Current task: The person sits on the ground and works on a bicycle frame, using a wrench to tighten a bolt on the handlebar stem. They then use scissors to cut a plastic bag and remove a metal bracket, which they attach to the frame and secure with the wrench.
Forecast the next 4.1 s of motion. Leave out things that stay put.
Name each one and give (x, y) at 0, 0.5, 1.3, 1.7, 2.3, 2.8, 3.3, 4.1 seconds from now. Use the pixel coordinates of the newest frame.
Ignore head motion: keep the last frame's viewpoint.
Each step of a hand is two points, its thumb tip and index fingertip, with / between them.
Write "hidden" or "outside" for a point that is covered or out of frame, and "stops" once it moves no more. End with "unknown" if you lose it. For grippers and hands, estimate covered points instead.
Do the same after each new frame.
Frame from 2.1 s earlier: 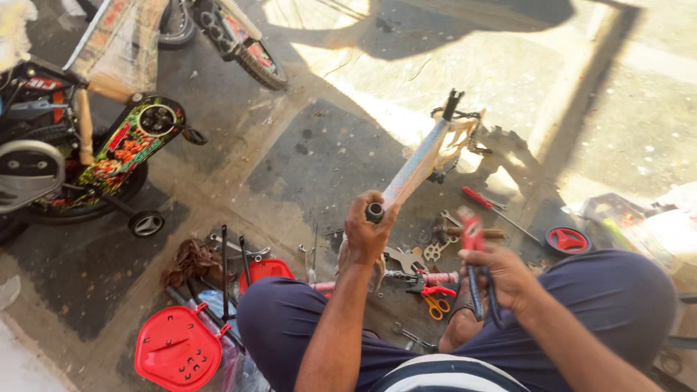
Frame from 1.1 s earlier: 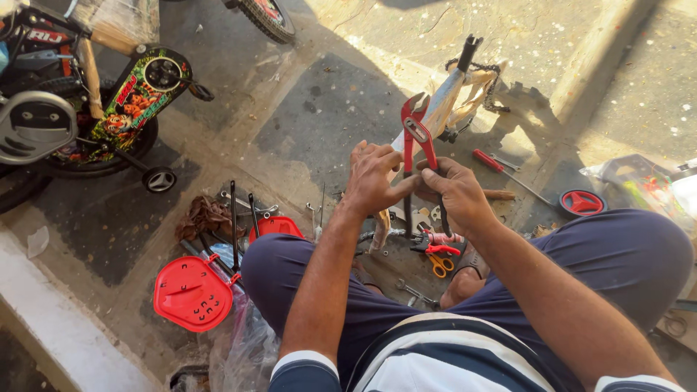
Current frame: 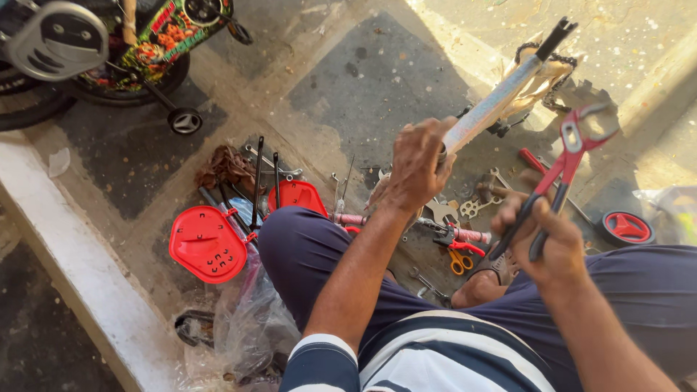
red water-pump pliers: (558, 176) (496, 200) (466, 149) (470, 152) (462, 154) (470, 166) (467, 172) (466, 184)
left hand: (457, 157)/(451, 120) (425, 183)/(410, 174) (420, 183)/(409, 172) (421, 181)/(408, 175) (415, 185)/(404, 175) (418, 191)/(406, 181) (416, 193)/(405, 186) (459, 180)/(445, 149)
right hand: (540, 207)/(527, 201) (506, 237)/(512, 236) (497, 168)/(507, 130) (497, 165)/(520, 148) (493, 176)/(514, 158) (510, 182)/(522, 163) (501, 182)/(519, 166) (474, 214)/(487, 181)

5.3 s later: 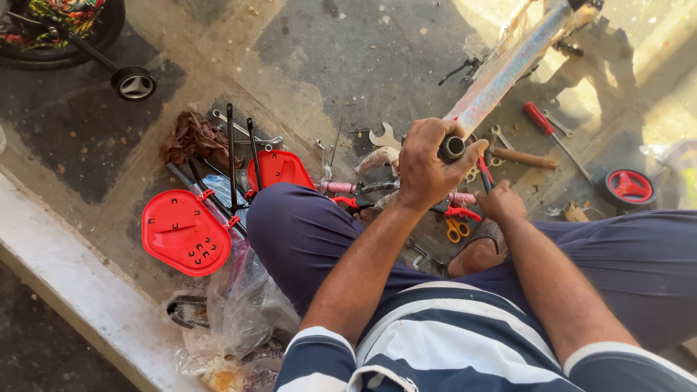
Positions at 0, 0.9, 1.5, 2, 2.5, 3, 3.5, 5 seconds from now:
plastic-wrapped bicycle frame: (501, 74) (503, 65) (529, 80) (536, 81) (535, 75) (530, 74) (536, 63) (550, 72)
large flat open-ended wrench: (390, 142) (504, 196) (676, 278) (556, 261) (530, 239) (525, 221) (416, 61) (469, 234)
black headset locknut: (453, 147) (453, 147) (453, 147) (453, 147) (453, 147) (463, 141) (460, 146) (474, 151)
left hand: (483, 147)/(460, 136) (489, 138)/(477, 125) (479, 129)/(471, 113) (483, 144)/(472, 133) (482, 147)/(473, 131) (482, 149)/(474, 134) (485, 157)/(472, 135) (484, 134)/(453, 93)
right hand: (473, 191)/(503, 188) (445, 139)/(446, 124) (589, 227)/(584, 198) (548, 180)/(527, 182) (487, 162)/(484, 183) (488, 183)/(498, 169) (417, 52)/(390, 51) (482, 173)/(448, 150)

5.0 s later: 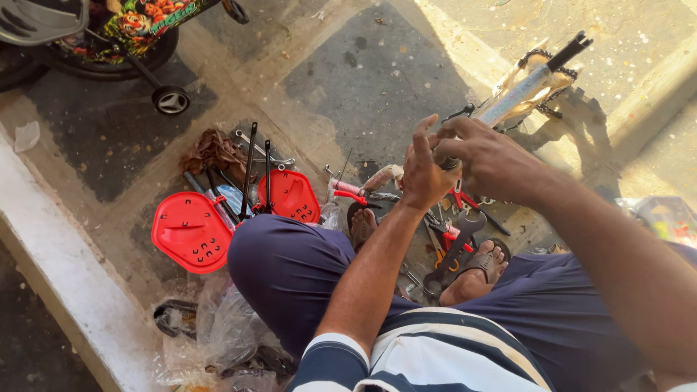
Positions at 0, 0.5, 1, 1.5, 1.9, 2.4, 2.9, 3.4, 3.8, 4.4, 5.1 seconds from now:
plastic-wrapped bicycle frame: (507, 105) (503, 101) (505, 100) (505, 101) (504, 102) (504, 108) (506, 113) (523, 116) (530, 111) (525, 109) (525, 108)
left hand: (459, 155)/(432, 116) (465, 160)/(428, 111) (466, 161)/(427, 112) (458, 162)/(428, 111) (457, 157)/(426, 112) (460, 161)/(430, 113) (471, 175)/(455, 138) (470, 169)/(465, 151) (475, 168)/(460, 136) (481, 160)/(451, 147) (480, 158)/(448, 147)
right hand: (454, 176)/(426, 155) (464, 161)/(435, 140) (435, 165)/(432, 126) (465, 169)/(429, 141) (445, 166)/(466, 154) (442, 157)/(438, 143) (471, 147)/(464, 120) (450, 180)/(460, 131) (450, 177)/(458, 130) (445, 168)/(460, 124) (446, 169)/(459, 124)

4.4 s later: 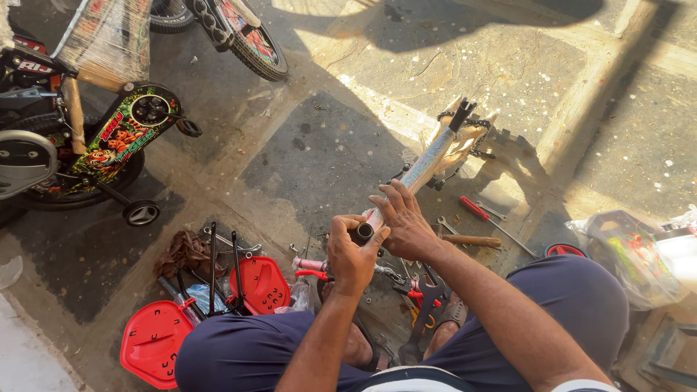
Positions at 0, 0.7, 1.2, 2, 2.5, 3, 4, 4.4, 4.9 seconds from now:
plastic-wrapped bicycle frame: (418, 172) (418, 172) (417, 172) (403, 180) (392, 183) (393, 182) (400, 184) stops
right hand: (373, 235)/(372, 195) (374, 236)/(372, 195) (380, 240)/(373, 197) (359, 258)/(338, 252) (365, 246)/(366, 232) (351, 251)/(348, 234) (359, 249)/(365, 229) (375, 250)/(377, 225) (371, 248)/(377, 235)

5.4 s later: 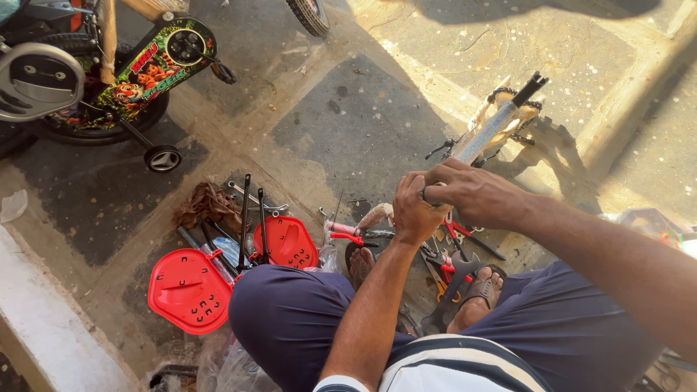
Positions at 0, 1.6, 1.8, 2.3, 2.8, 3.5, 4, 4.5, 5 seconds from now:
plastic-wrapped bicycle frame: (477, 144) (460, 169) (458, 179) (461, 180) (440, 162) (444, 226) (463, 223) (467, 202) (472, 181)
crumpled clear plastic bag: hidden hidden hidden hidden hidden (291, 324) (331, 314) (352, 347) hidden
black headset locknut: (431, 194) (667, 353) outside outside hidden hidden hidden hidden hidden
left hand: (449, 199)/(436, 185) (416, 203)/(407, 201) (419, 208)/(400, 206) (419, 208)/(393, 199) (442, 214)/(420, 187) (249, 281)/(242, 274) (335, 317)/(334, 315) (317, 296)/(310, 300) (302, 303)/(295, 280)
right hand: (456, 204)/(429, 200) (680, 345)/(675, 334) outside outside (493, 233)/(496, 227) (405, 245)/(407, 238) (410, 238)/(413, 230) (415, 237)/(419, 231) (474, 187)/(469, 189)

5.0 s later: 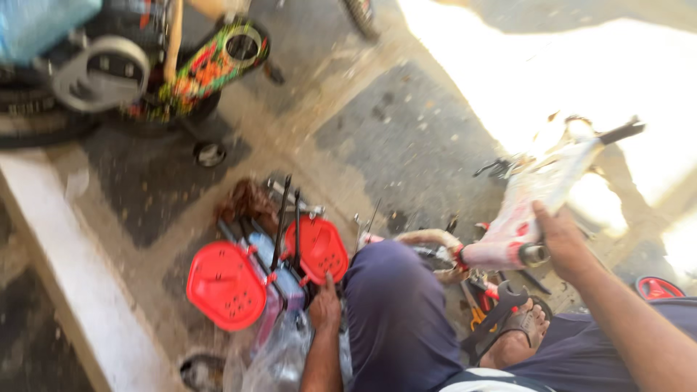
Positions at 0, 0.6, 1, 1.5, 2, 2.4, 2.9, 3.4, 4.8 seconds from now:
plastic-wrapped bicycle frame: (536, 196) (525, 180) (577, 214) stops
orange-handled scissors: (476, 314) (476, 314) (476, 314) (476, 314) (476, 314) (476, 314) (476, 314) hidden (492, 292)
small plastic packet of metal parts: hidden (266, 263) (538, 169) (527, 181) (524, 214) (504, 170) (490, 171) (493, 164) (526, 208)
left hand: (329, 294)/(325, 269) (262, 264)/(250, 251) (512, 165)/(527, 142) (506, 172)/(503, 172) (532, 234)/(544, 192) (494, 174)/(489, 160) (477, 180)/(495, 168) (474, 184)/(501, 159) (531, 202)/(522, 198)
right hand: (538, 205)/(530, 204) (512, 187)/(544, 183) (592, 199)/(543, 193) (558, 201)/(539, 204) (543, 229)/(539, 217) (581, 198)/(581, 200) (478, 245)/(480, 232) (432, 302)/(433, 289) (498, 223)/(480, 241)

